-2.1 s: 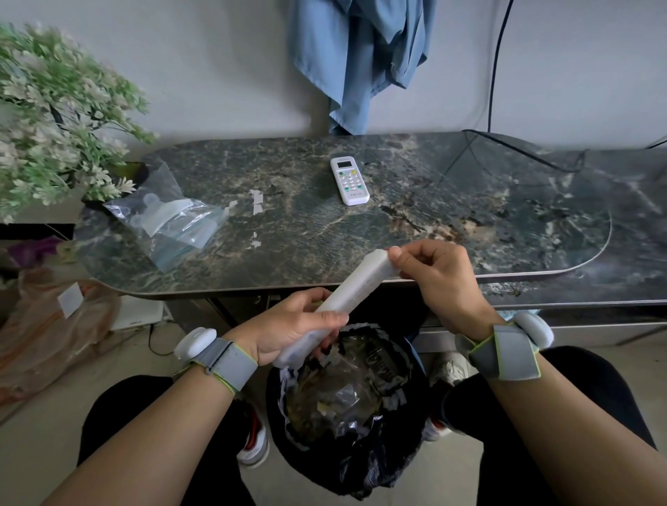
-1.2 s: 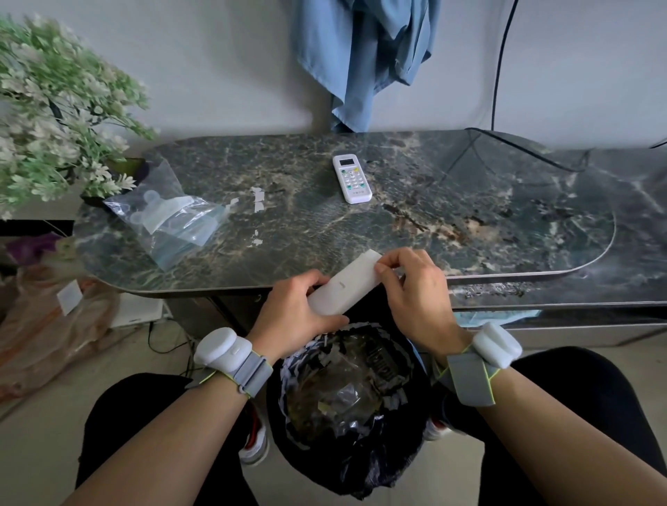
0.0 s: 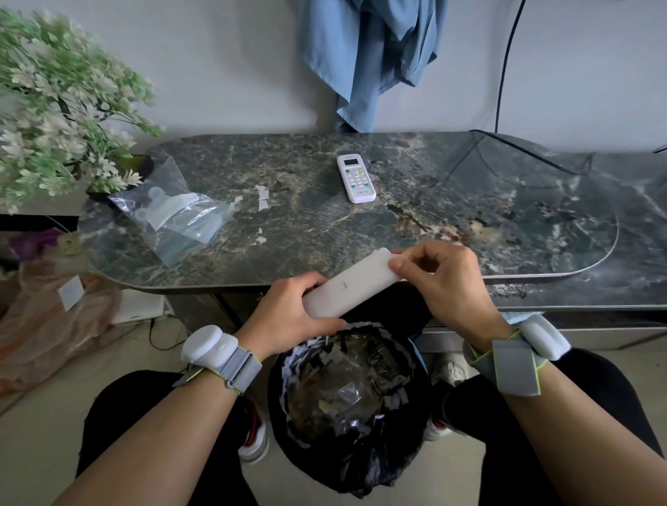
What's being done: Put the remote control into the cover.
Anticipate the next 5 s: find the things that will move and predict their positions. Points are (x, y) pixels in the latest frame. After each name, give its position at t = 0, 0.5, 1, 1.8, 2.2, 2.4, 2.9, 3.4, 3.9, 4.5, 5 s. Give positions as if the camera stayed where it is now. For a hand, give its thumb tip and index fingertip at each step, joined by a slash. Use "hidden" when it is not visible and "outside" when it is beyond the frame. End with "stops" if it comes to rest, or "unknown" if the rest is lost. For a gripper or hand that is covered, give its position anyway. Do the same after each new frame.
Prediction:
long white remote in silicone cover: (338, 293) (343, 303) (344, 319) (344, 303) (337, 295) (338, 302) (347, 295) (347, 306) (349, 301) (368, 274) (361, 269)
left hand: (348, 324)/(335, 291) (363, 332)/(345, 300) (352, 332)/(333, 318) (346, 322)/(329, 308) (335, 318)/(315, 303) (335, 325)/(316, 308) (352, 324)/(338, 298) (356, 342)/(334, 301) (362, 334)/(346, 317) (329, 271)/(340, 288) (316, 260)/(325, 280)
right hand: (392, 260)/(398, 267) (400, 250)/(399, 258) (382, 266)/(381, 255) (389, 261)/(390, 265) (372, 265)/(382, 285) (374, 273)/(382, 293) (405, 245)/(404, 255) (387, 270)/(391, 270) (403, 249)/(411, 238) (423, 237)/(417, 242) (427, 226)/(428, 249)

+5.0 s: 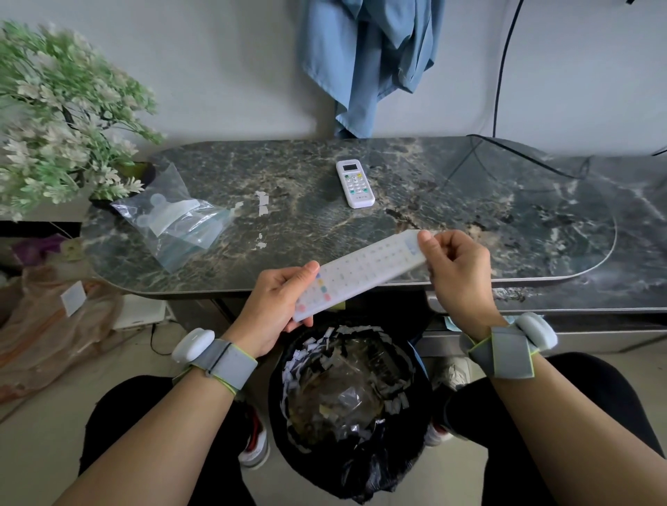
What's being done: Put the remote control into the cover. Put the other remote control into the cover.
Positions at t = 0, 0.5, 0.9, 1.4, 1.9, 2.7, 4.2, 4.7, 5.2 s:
long white remote in silicone cover: (360, 273) (363, 284) (365, 276) (415, 185) (393, 182) stops
translucent silicone cover with ears: (175, 222) (175, 222) (175, 222) (175, 222) (175, 222) (175, 222) (312, 256) (367, 209) (353, 206)
clear plastic zip bag: (173, 219) (173, 219) (173, 219) (173, 219) (173, 219) (173, 211) (298, 250) (265, 213) (275, 201)
left hand: (315, 265)/(324, 285) (323, 269)/(328, 296) (297, 234)/(305, 256) (350, 214)/(347, 201) (355, 207)/(357, 191) (210, 241)/(197, 223) (272, 239)/(257, 222) (226, 231)/(224, 225) (268, 207)/(260, 194)
right hand: (424, 231)/(426, 253) (425, 230)/(401, 251) (420, 247)/(409, 276) (432, 203)/(428, 212) (410, 191)/(413, 190) (329, 255)/(329, 254) (344, 258)/(352, 261) (398, 212)/(402, 210) (385, 208)/(389, 199)

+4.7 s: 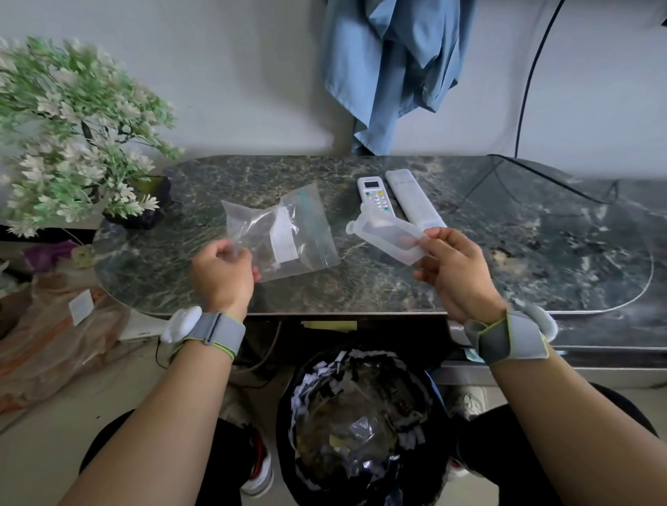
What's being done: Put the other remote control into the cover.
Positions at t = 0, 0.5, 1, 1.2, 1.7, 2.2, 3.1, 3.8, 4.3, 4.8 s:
small white remote with screen: (376, 198) (376, 198) (376, 198) (374, 200) (386, 221) (378, 273) (367, 272) stops
translucent silicone cover with ears: (390, 234) (376, 231) (337, 264) (340, 272) (343, 281) (348, 295) (350, 259) (347, 257) (341, 254) (345, 261)
clear plastic zip bag: (283, 236) (297, 226) (287, 230) stops
left hand: (241, 251)/(238, 244) (286, 228)/(278, 214) (299, 258)/(299, 249) (307, 264)/(305, 254) (318, 271)/(314, 251) (328, 274)/(329, 266) (322, 250)/(335, 254) (314, 244)/(326, 247) (317, 249)/(326, 240) (316, 242)/(331, 239)
right hand: (422, 238)/(428, 237) (409, 234)/(415, 225) (386, 220)/(391, 215) (361, 223)/(376, 203) (413, 216)/(406, 231) (414, 264)/(408, 272) (404, 260)/(391, 272) (401, 255)/(402, 279) (405, 252)/(403, 273) (406, 253)/(401, 268)

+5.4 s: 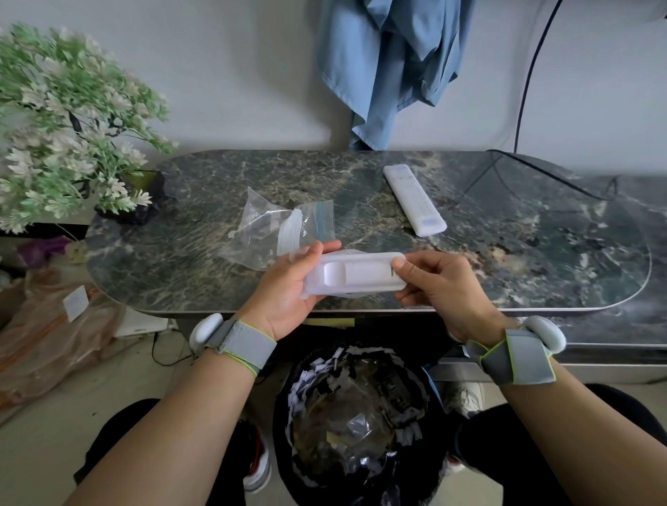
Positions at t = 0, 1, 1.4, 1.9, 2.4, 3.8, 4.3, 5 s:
small white remote with screen: (361, 273) (359, 266) (355, 269) (348, 277) (348, 270) (337, 270) (328, 275) (356, 290)
translucent silicone cover with ears: (344, 267) (349, 263) (348, 264) (344, 272) (345, 269) (337, 282) (332, 287) (354, 298)
left hand: (319, 244)/(340, 246) (323, 256)/(339, 250) (316, 249)/(333, 251) (336, 277)/(340, 260) (333, 270)/(339, 250) (323, 268)/(324, 257) (311, 269)/(313, 262) (347, 302)/(333, 284)
right hand: (394, 260)/(392, 269) (396, 261)/(391, 273) (390, 267)/(388, 269) (387, 271)/(385, 274) (399, 261)/(392, 265) (372, 298)/(375, 293) (373, 294)/(376, 295) (387, 290)/(397, 293)

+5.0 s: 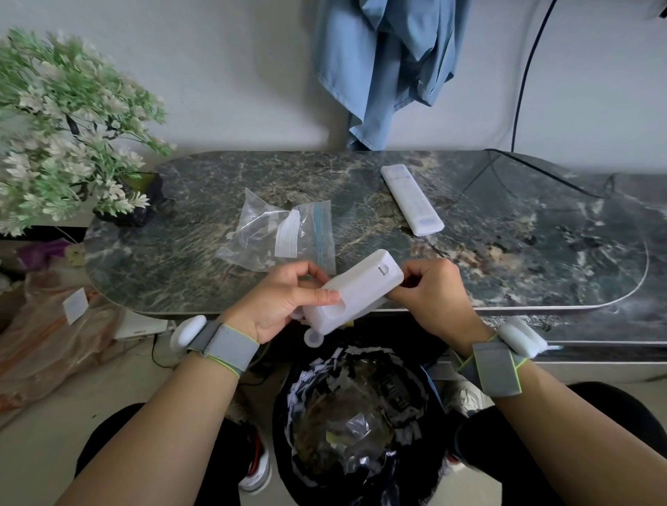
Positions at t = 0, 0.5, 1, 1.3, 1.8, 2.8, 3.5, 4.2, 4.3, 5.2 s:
small white remote with screen: (353, 290) (350, 308) (343, 307) (349, 314) (350, 298) (344, 287) (348, 269) (368, 270) (367, 274) (368, 282)
translucent silicone cover with ears: (351, 297) (348, 313) (344, 310) (347, 317) (348, 303) (344, 293) (352, 273) (365, 274) (365, 277) (366, 287)
left hand: (344, 302)/(330, 284) (357, 307)/(351, 297) (354, 303)/(345, 290) (366, 315)/(352, 299) (366, 308)/(347, 290) (361, 288)/(339, 273) (306, 240)/(312, 246) (322, 264)/(329, 257) (320, 269)/(334, 263) (321, 295)/(324, 293)
right hand: (384, 289)/(394, 293) (393, 274)/(395, 284) (391, 278)/(393, 286) (389, 265)/(387, 274) (382, 268)/(376, 268) (379, 266)/(371, 266) (372, 282)/(363, 291) (375, 278)/(354, 293) (375, 281)/(361, 295) (371, 291)/(374, 298)

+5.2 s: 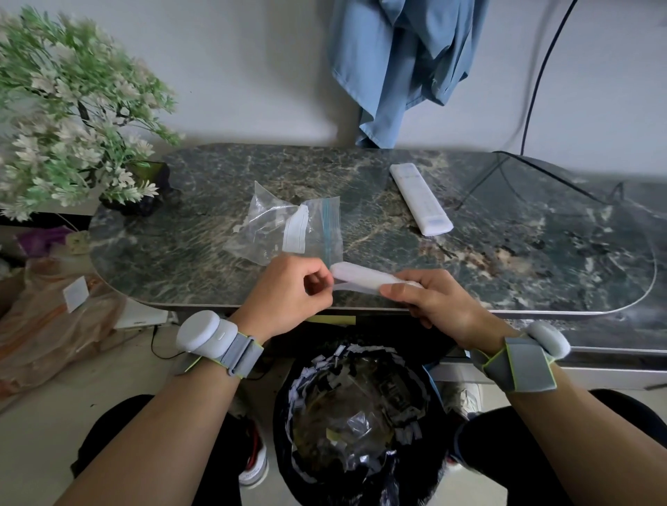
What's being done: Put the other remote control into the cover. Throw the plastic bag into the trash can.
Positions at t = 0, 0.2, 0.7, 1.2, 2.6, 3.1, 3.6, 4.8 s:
small white remote with screen: (377, 281) (375, 286) (378, 290) (379, 280) (369, 271) (399, 202) (378, 198) (390, 218)
translucent silicone cover with ears: (375, 285) (375, 287) (378, 291) (381, 282) (373, 272) (400, 203) (379, 201) (391, 221)
clear plastic zip bag: (289, 228) (289, 228) (289, 228) (289, 228) (289, 228) (289, 228) (281, 226) (354, 424)
left hand: (329, 292)/(333, 290) (325, 297)/(329, 294) (332, 297)/(334, 295) (335, 276)/(339, 269) (336, 268)/(338, 250) (303, 234)/(304, 218) (294, 248)/(283, 221) (322, 359)/(303, 351)
right hand: (381, 289)/(383, 297) (379, 297)/(373, 274) (379, 310)/(372, 273) (387, 297)/(387, 258) (408, 256)/(397, 266) (417, 218)/(422, 218) (369, 211)/(389, 207) (403, 386)/(397, 383)

